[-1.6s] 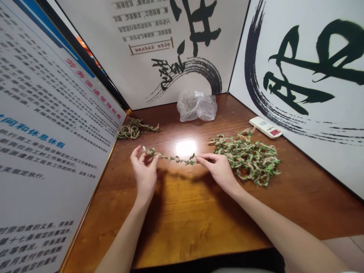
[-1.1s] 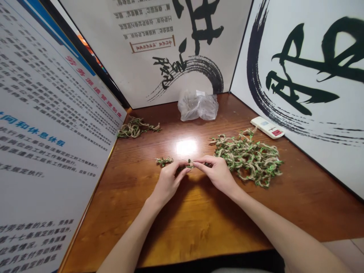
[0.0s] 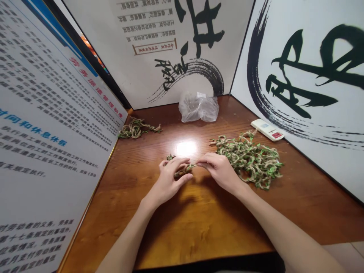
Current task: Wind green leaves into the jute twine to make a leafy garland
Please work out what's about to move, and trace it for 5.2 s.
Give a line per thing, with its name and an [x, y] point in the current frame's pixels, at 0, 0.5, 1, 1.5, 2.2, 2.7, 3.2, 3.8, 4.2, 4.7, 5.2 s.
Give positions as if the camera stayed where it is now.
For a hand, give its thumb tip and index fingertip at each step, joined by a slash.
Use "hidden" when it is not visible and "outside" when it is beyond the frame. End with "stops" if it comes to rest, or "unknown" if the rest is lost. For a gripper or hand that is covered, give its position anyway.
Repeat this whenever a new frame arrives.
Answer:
jute twine strand with green leaves: [183, 168] [185, 162] [186, 162] [186, 167] [186, 165] [188, 166] [191, 166] [190, 165] [190, 166] [194, 166] [193, 164]
left hand: [191, 174]/[190, 161] [183, 165]/[185, 166] [191, 171]/[196, 167] [194, 173]/[193, 164] [191, 171]/[188, 166] [189, 168]/[185, 165] [191, 169]/[191, 166] [190, 166]/[189, 161] [186, 167]/[190, 168] [192, 174]/[194, 176] [192, 171]/[195, 172]
right hand: [198, 164]/[195, 166] [205, 159]/[203, 156] [199, 164]/[195, 164] [195, 165]/[193, 167] [195, 166]/[194, 170] [194, 169]/[193, 173] [194, 171]/[193, 175] [194, 170]/[190, 169] [193, 169]/[187, 169] [198, 162]/[196, 167] [199, 162]/[195, 162]

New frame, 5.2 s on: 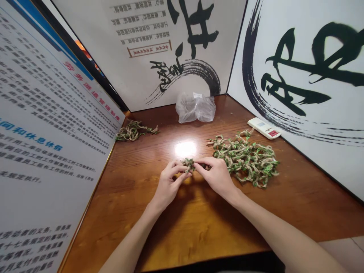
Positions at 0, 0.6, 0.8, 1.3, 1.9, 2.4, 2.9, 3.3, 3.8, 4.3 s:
jute twine strand with green leaves: [189, 165] [190, 168] [193, 171] [195, 170] [165, 161] [158, 159] [172, 170] [180, 164] [186, 166] [186, 165]
left hand: [189, 173]/[191, 173] [193, 182]/[195, 183] [199, 186]/[197, 185] [193, 181]/[199, 183] [162, 156]/[153, 160] [150, 153]/[142, 156] [165, 162]/[168, 151] [175, 166]/[178, 163] [184, 174]/[185, 173] [189, 171]/[191, 166]
right hand: [196, 163]/[192, 164] [197, 162]/[195, 167] [196, 163]/[194, 168] [199, 161]/[195, 165] [198, 160]/[196, 167] [203, 157]/[201, 161] [195, 163]/[193, 167] [196, 165]/[191, 159] [198, 159]/[197, 160] [193, 164]/[188, 168]

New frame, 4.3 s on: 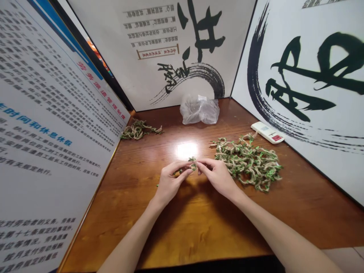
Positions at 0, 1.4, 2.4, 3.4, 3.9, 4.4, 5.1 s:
left hand: [192, 171]/[194, 166] [186, 167]/[186, 166] [191, 169]/[186, 164] [193, 170]/[193, 169] [194, 172]/[193, 172] [196, 176]/[193, 176] [194, 172]/[195, 177]
right hand: [197, 164]/[192, 168] [194, 171]/[191, 174] [194, 171]/[191, 171] [197, 164]/[195, 165] [199, 161]/[200, 166] [199, 160]/[199, 164] [200, 162]/[199, 163]

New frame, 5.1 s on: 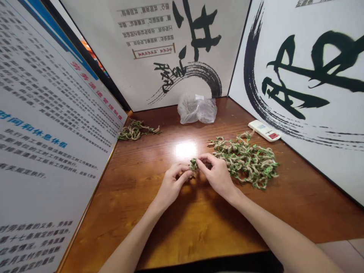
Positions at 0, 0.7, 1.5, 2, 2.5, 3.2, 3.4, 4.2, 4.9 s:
jute twine strand with green leaves: [192, 167] [196, 171] [192, 170] [196, 172] [166, 158] [186, 154] [185, 155] [180, 156] [180, 156]
left hand: [192, 171]/[193, 177] [200, 186]/[201, 188] [202, 190]/[200, 187] [199, 185]/[197, 191] [158, 159]/[138, 152] [189, 170]/[189, 169] [187, 170]/[190, 166] [180, 168]/[184, 167] [188, 173]/[192, 177]
right hand: [197, 161]/[197, 162] [199, 160]/[200, 165] [200, 158]/[201, 163] [199, 160]/[200, 164] [197, 159]/[199, 164] [192, 165]/[191, 168] [193, 166]/[191, 169] [201, 163]/[193, 160] [194, 172]/[187, 166]

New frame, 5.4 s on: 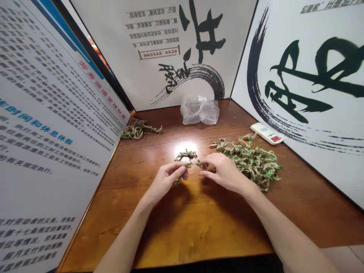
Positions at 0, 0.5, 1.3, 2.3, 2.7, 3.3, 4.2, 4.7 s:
left hand: [187, 168]/[191, 169] [191, 170]/[197, 165] [195, 174]/[193, 168] [192, 171]/[191, 162] [189, 167]/[187, 164] [193, 171]/[192, 170] stops
right hand: [200, 172]/[200, 167] [202, 161]/[201, 163] [194, 167]/[195, 173] [196, 169]/[194, 172] [194, 171]/[189, 170] [195, 168]/[193, 170] [199, 165]/[196, 168] [198, 166]/[196, 169]

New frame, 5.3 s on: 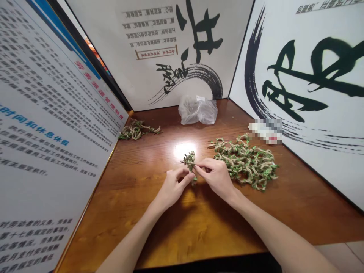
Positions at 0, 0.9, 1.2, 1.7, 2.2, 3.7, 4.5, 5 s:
jute twine strand with green leaves: [190, 163] [190, 165] [196, 166] [172, 168] [165, 164] [165, 162] [162, 166] [163, 171]
left hand: [196, 175]/[196, 177] [193, 176]/[194, 179] [191, 177]/[191, 181] [148, 155]/[125, 149] [189, 172]/[189, 169] [187, 177]/[187, 168] [186, 170]/[190, 173] [192, 175]/[195, 166]
right hand: [196, 166]/[193, 169] [197, 166]/[194, 169] [205, 156]/[203, 160] [198, 162]/[196, 167] [192, 168]/[191, 172] [199, 161]/[197, 166] [198, 162]/[197, 163] [193, 167]/[191, 171]

